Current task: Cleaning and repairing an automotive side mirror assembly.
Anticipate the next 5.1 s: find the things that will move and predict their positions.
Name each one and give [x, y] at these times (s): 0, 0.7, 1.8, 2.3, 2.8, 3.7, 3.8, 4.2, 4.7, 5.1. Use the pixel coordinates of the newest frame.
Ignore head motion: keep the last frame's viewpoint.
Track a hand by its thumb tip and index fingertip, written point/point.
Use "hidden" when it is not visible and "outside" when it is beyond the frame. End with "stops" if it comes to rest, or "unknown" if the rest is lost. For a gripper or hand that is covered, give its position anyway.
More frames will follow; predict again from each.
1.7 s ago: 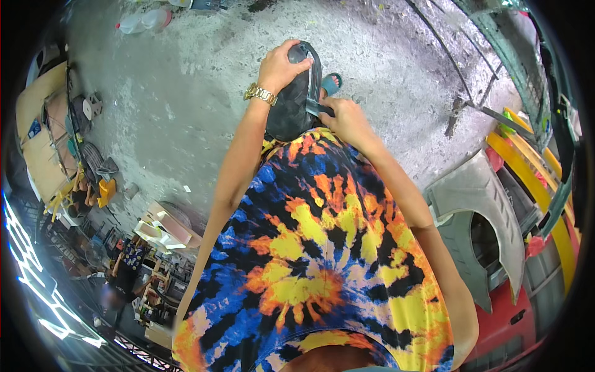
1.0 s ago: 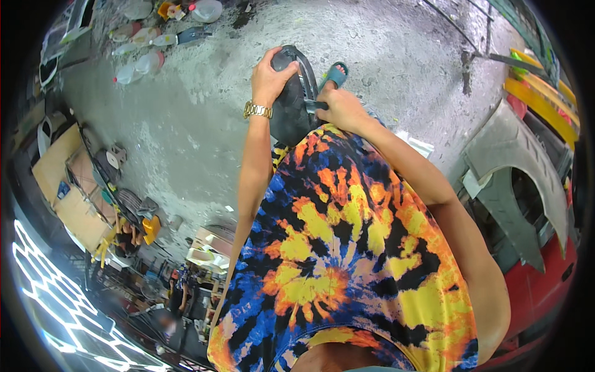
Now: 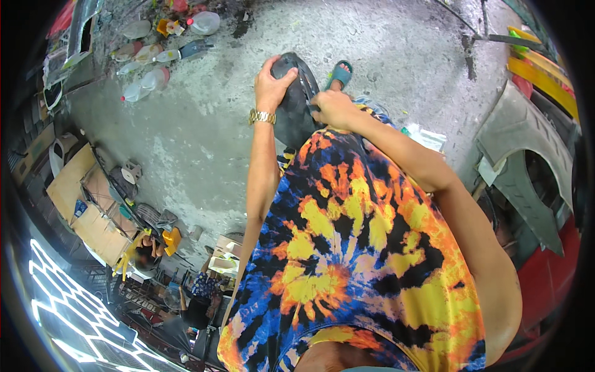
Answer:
black side mirror housing: [296, 104] [297, 107] [267, 98] [265, 102] [270, 101] [290, 105] [287, 106] [283, 99] [286, 105] [290, 104]
folded dark sandpaper: [314, 109] [317, 114] [297, 136] [366, 53] [372, 70] [332, 95] [330, 95] [322, 103] stops
left hand: [298, 72]/[281, 59] [297, 74]/[281, 61] [237, 64]/[231, 53] [243, 67]/[222, 48] [258, 60]/[231, 43] [275, 71]/[272, 73] [266, 78]/[268, 76] [264, 89]/[271, 95] [267, 89]/[274, 105] [276, 88]/[281, 103]
right hand: [316, 114]/[315, 107] [322, 120]/[324, 114] [317, 145]/[309, 122] [374, 68]/[364, 64] [371, 89]/[367, 67] [324, 86]/[317, 87] [322, 85]/[316, 86] [313, 96]/[309, 98] [310, 98]/[318, 97] [311, 106]/[318, 101]

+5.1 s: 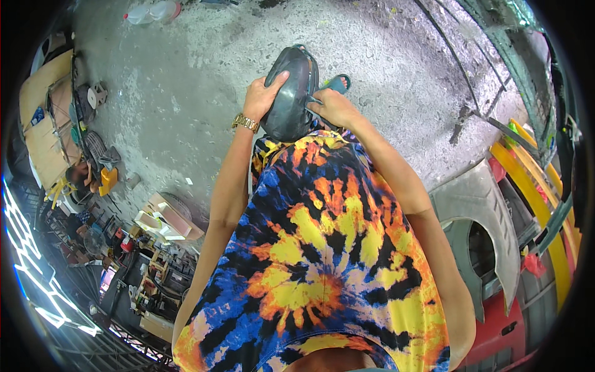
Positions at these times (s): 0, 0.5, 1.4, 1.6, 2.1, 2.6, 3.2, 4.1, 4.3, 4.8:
black side mirror housing: [290, 95] [299, 99] [299, 98] [296, 98] [297, 98] [297, 98] [291, 86] [261, 54] [254, 55] [246, 67]
folded dark sandpaper: [318, 105] [323, 109] [323, 108] [323, 110] [322, 111] [319, 113] [348, 101] [274, 143] [312, 135] [382, 59]
left hand: [287, 74]/[280, 89] [302, 79]/[286, 90] [304, 78]/[288, 88] [301, 77]/[289, 89] [301, 77]/[289, 90] [301, 78]/[291, 89] [277, 67]/[279, 78] [222, 45]/[246, 42] [210, 50]/[241, 46] [192, 69]/[226, 51]
right hand: [309, 105]/[317, 104] [314, 111]/[317, 106] [317, 107]/[323, 109] [320, 111]/[327, 122] [316, 116]/[318, 113] [316, 117]/[320, 114] [346, 121]/[349, 117] [306, 153]/[308, 133] [326, 156]/[321, 127] [372, 84]/[364, 77]

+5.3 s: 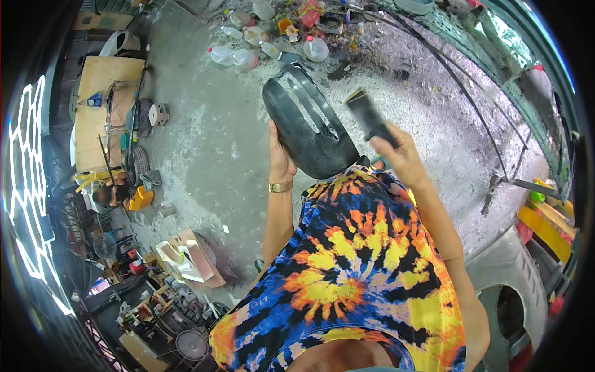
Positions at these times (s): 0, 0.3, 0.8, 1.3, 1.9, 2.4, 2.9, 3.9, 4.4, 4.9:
black side mirror housing: [307, 121] [307, 108] [315, 117] [312, 117] [319, 127] [334, 128] [340, 130] [341, 135] [336, 139] [337, 142]
folded dark sandpaper: [369, 117] [290, 187] [425, 116] [318, 158] [381, 122] [370, 95] [454, 114] [390, 141] [379, 147] [372, 160]
left hand: [268, 119]/[289, 108] [272, 119]/[291, 109] [273, 117]/[297, 106] [280, 124]/[298, 117] [278, 130]/[298, 116] [314, 137]/[348, 134] [356, 143]/[366, 138] [353, 147]/[358, 135] [351, 153]/[356, 142] [348, 151]/[354, 142]
right hand: [371, 141]/[365, 120] [318, 194]/[312, 175] [417, 139]/[412, 125] [341, 173]/[337, 156] [378, 142]/[369, 128] [383, 125]/[368, 107] [449, 133]/[451, 104] [395, 162]/[376, 147] [381, 174]/[369, 160] [384, 166]/[372, 154]

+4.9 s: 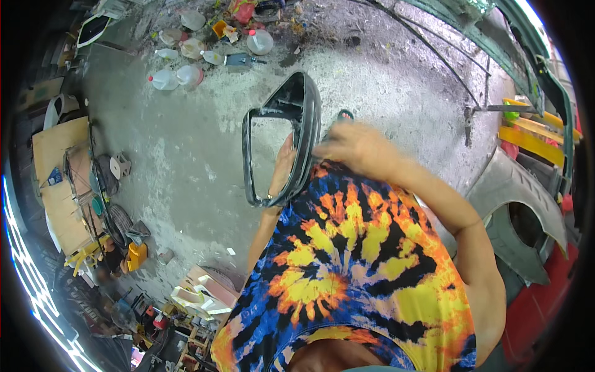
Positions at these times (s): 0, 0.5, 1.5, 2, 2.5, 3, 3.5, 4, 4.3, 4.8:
black side mirror housing: [286, 139] [287, 137] [292, 138] [288, 139] [281, 130] [268, 131] [272, 131] [296, 151] [302, 151] [298, 141]
folded dark sandpaper: [322, 147] [328, 126] [335, 128] [329, 132] [337, 111] [286, 161] [278, 202] [269, 91] [303, 99] [313, 91]
left hand: [299, 144]/[303, 132] [301, 142]/[305, 130] [300, 147]/[310, 136] [299, 147]/[314, 137] [290, 141]/[314, 132] [285, 141]/[313, 133] [285, 146]/[313, 140] [286, 142]/[309, 135] [292, 158]/[309, 159] [273, 172]/[291, 156]
right hand: [337, 148]/[319, 141] [338, 144]/[321, 136] [343, 146]/[328, 139] [338, 155]/[320, 149] [360, 118]/[342, 105] [311, 172]/[295, 160] [302, 201]/[288, 192] [282, 99]/[269, 80] [306, 112]/[300, 97] [311, 100]/[311, 87]

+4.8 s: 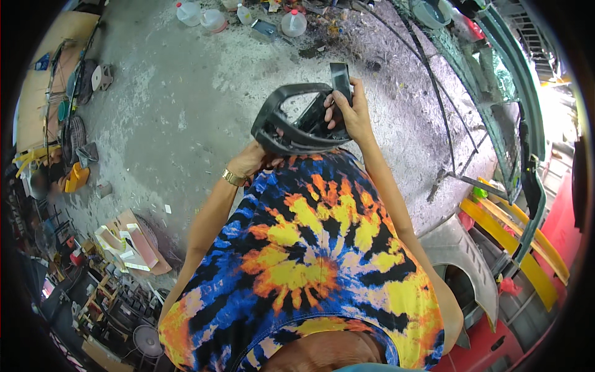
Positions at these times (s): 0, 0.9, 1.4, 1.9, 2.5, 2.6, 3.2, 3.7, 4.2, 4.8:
black side mirror housing: [302, 121] [294, 92] [292, 93] [297, 96] [301, 102] [300, 100] [299, 96] [297, 98] [290, 96] [293, 100]
folded dark sandpaper: [340, 84] [329, 103] [321, 105] [318, 118] [321, 128] [321, 111] hidden hidden [311, 116] [305, 80]
left hand: [264, 138]/[284, 133] [258, 64]/[281, 75] [261, 68]/[279, 83] [287, 83]/[285, 94] [293, 86]/[288, 98] [292, 86]/[287, 99] [290, 92]/[284, 100] [290, 92]/[285, 96] [273, 79]/[277, 96] [278, 82]/[279, 100]
right hand: [335, 91]/[339, 80] [329, 110]/[330, 95] [321, 112]/[326, 100] [320, 121]/[327, 122] [324, 125]/[330, 128] [322, 110]/[328, 113] [324, 105]/[331, 109] [324, 109]/[331, 114] [313, 112]/[318, 117] [313, 129]/[319, 134]

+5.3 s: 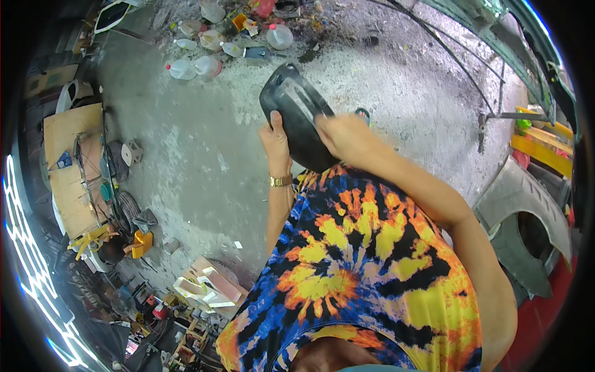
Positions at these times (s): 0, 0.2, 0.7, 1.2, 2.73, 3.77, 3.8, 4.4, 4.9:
black side mirror housing: [297, 116] [294, 117] [290, 119] [303, 119] [310, 115] [285, 125] [285, 124] [282, 130] [276, 130]
folded dark sandpaper: [324, 84] [337, 77] [314, 172] [353, 100] [342, 126] [321, 130] [321, 129] [323, 128] [350, 87]
left hand: [272, 108]/[285, 118] [252, 113]/[276, 108] [250, 111]/[275, 106] [259, 108]/[283, 99] [293, 131]/[270, 98] [271, 148]/[246, 124] [275, 151]/[248, 127] [227, 93]/[238, 90] [218, 120]/[240, 109]
right hand: [323, 132]/[330, 132] [349, 97]/[352, 97] [333, 164]/[334, 157] [351, 105]/[336, 96] [347, 138]/[317, 125] [328, 147]/[302, 139] [328, 147]/[301, 140] [330, 140]/[306, 136] [346, 93]/[339, 87]

